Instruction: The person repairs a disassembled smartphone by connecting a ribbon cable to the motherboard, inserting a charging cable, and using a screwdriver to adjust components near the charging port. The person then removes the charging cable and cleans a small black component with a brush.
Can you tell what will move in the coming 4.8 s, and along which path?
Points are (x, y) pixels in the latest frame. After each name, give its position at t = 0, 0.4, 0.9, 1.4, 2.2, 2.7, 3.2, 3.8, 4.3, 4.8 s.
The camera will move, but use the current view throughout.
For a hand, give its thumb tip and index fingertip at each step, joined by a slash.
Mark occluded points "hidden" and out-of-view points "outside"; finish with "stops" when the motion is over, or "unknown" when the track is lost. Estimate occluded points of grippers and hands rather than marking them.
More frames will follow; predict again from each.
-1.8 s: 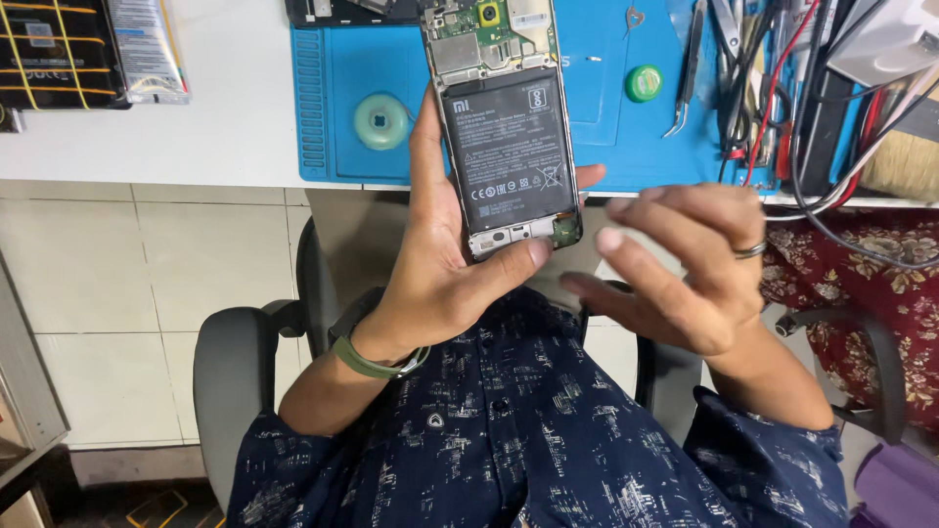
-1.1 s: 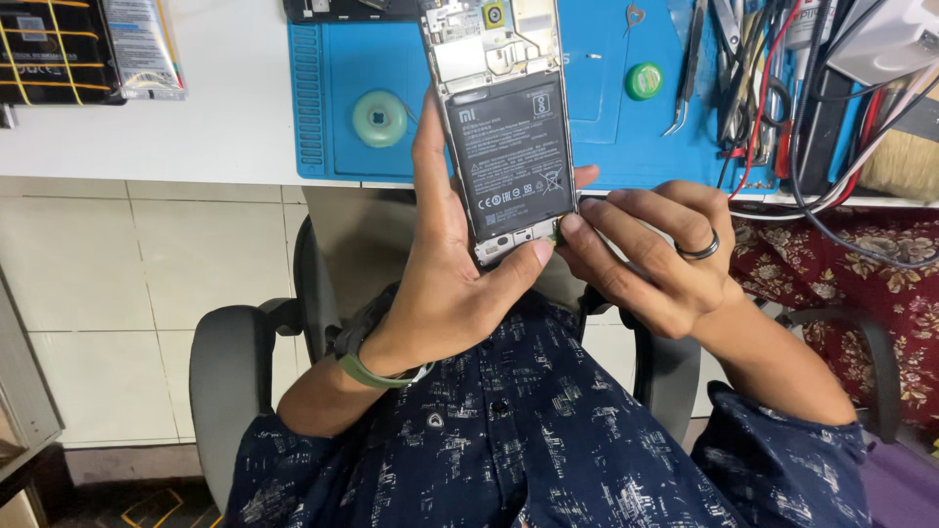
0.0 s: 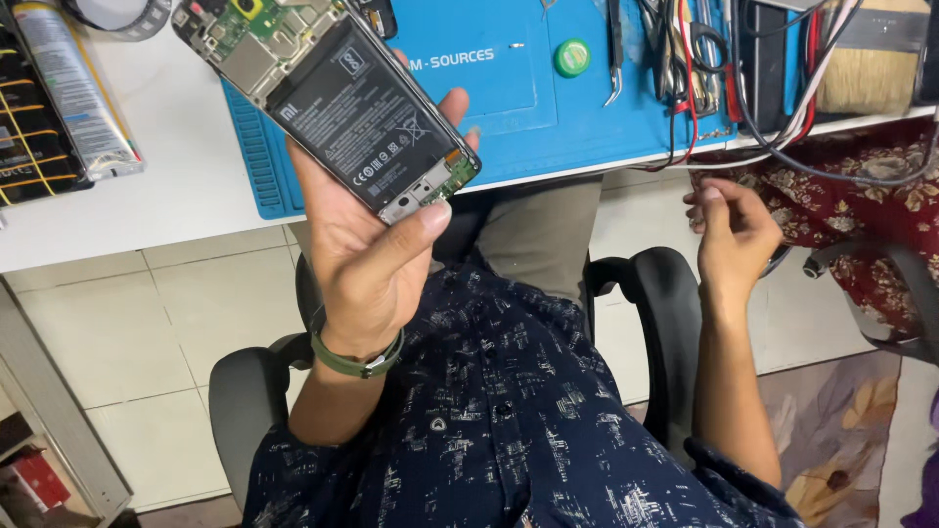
disassembled smartphone: (335, 91) (359, 115) (326, 134) (327, 138) (326, 165) (310, 159) (297, 156) (322, 144) (324, 152) (319, 58)
white charging cable: (719, 166) (719, 166) (601, 196) (504, 332) (546, 235) (533, 239) (532, 240) (555, 232) (579, 221) (588, 354)
left hand: (443, 214)/(315, 84) (453, 232)/(359, 105) (408, 249)/(326, 120) (431, 256)/(327, 122) (436, 292)/(316, 165) (433, 276)/(302, 159) (442, 278)/(312, 165) (456, 267)/(329, 165) (459, 278)/(315, 178) (452, 229)/(335, 61)
right hand: (716, 201)/(704, 192) (505, 247)/(507, 233) (455, 228)/(470, 218) (489, 373)/(476, 373) (552, 302)/(538, 265) (531, 291)/(521, 282) (520, 286)/(511, 279) (522, 282)/(515, 286) (536, 287)/(526, 252) (554, 211)/(544, 166)

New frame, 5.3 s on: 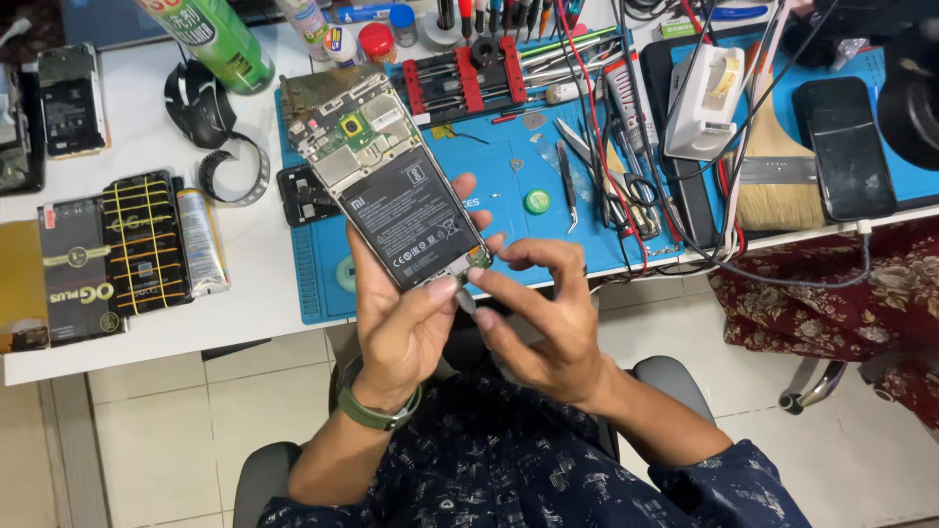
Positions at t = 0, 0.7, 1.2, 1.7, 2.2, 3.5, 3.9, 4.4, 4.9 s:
disassembled smartphone: (390, 191) (351, 278) (387, 293) (390, 266) (396, 220) (450, 185) (455, 196) (445, 192) (413, 237)
white charging cable: (467, 302) (445, 367) hidden hidden hidden (494, 331) (488, 330) (493, 333) (489, 305)
left hand: (449, 287)/(392, 191) (301, 390)/(475, 279) (316, 415)/(508, 329) (322, 375)/(498, 282) (366, 268)/(412, 199) (452, 282)/(407, 230) (449, 283)/(408, 234) (448, 285)/(404, 236) (483, 298)/(412, 225)
right hand: (488, 315)/(482, 279) (510, 398)/(513, 362) (520, 406)/(519, 398) (517, 389)/(505, 373) (467, 340)/(475, 307) (486, 284)/(503, 243) (487, 285)/(505, 245) (485, 288)/(501, 249) (487, 281)/(490, 267)

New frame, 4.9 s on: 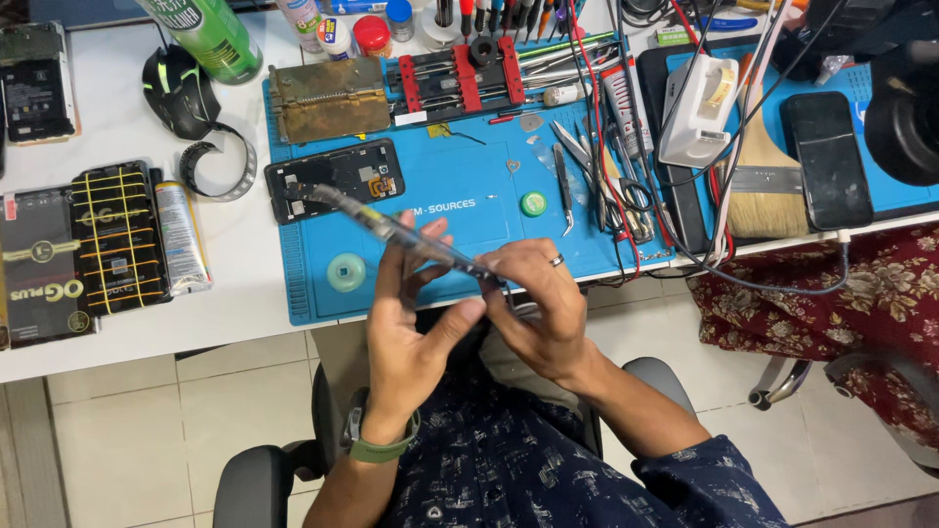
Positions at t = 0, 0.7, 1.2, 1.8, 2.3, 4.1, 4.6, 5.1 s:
disassembled smartphone: (411, 239) (492, 442) (516, 442) (527, 456) (522, 447) (450, 367) (453, 365) (468, 381)
white charging cable: (488, 310) (484, 261) (493, 252) (490, 248) (487, 257) (476, 219) (480, 218) (472, 226)
left hand: (482, 303)/(409, 226) (460, 383)/(467, 377) (474, 394)/(480, 394) (483, 419)/(485, 424) (481, 407)/(477, 405) (419, 297)/(420, 290) (423, 292)/(421, 283) (439, 314)/(434, 303)
right hand: (485, 286)/(490, 272) (520, 354)/(514, 350) (549, 369)/(526, 350) (565, 389)/(548, 370) (556, 387)/(539, 362) unknown

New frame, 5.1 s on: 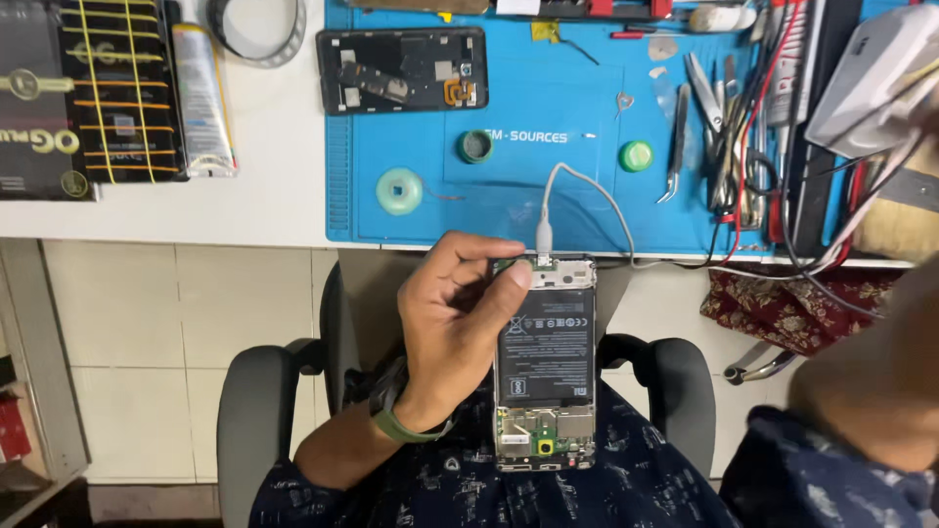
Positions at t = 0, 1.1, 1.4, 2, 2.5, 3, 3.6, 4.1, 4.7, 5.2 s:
disassembled smartphone: (544, 362) (550, 386) stops
white charging cable: (590, 180) (583, 212) stops
left hand: (523, 277)/(518, 262) (533, 334)/(520, 315) (531, 336)/(518, 315) (532, 335)/(516, 315) (533, 335)/(520, 316) (537, 337)/(521, 317) (535, 336)/(522, 318) (536, 326)/(524, 312) stops

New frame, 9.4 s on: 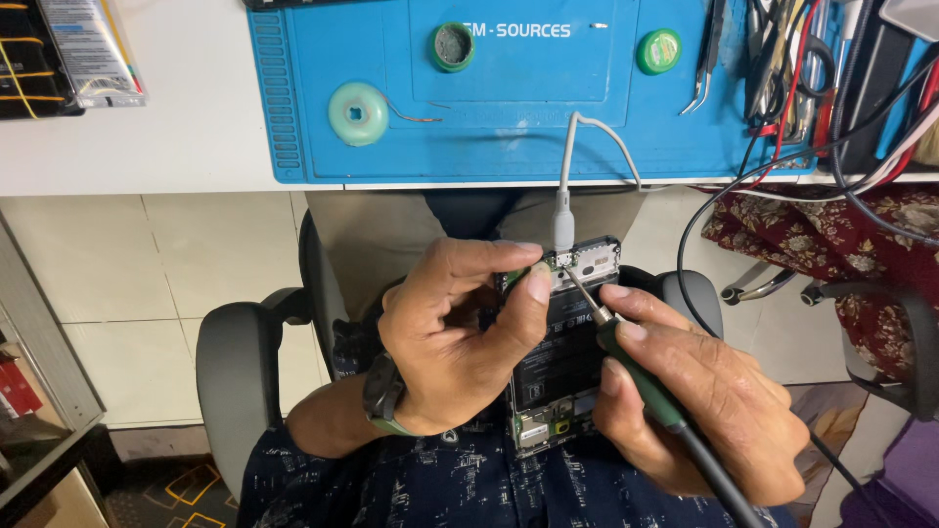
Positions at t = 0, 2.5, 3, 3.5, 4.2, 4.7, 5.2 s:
disassembled smartphone: (558, 352) (503, 274) (496, 288) (501, 419) (579, 207) (642, 181) (565, 151)
white charging cable: (602, 126) (602, 88) (618, 91) (600, 205) (572, 396) (575, 321) (741, 256)
left hand: (543, 281)/(527, 264) (477, 168)/(472, 157) (483, 177)/(469, 156) (556, 271)/(588, 271) (605, 289)/(670, 238) (615, 272)/(740, 50) (438, 171)/(665, 76)

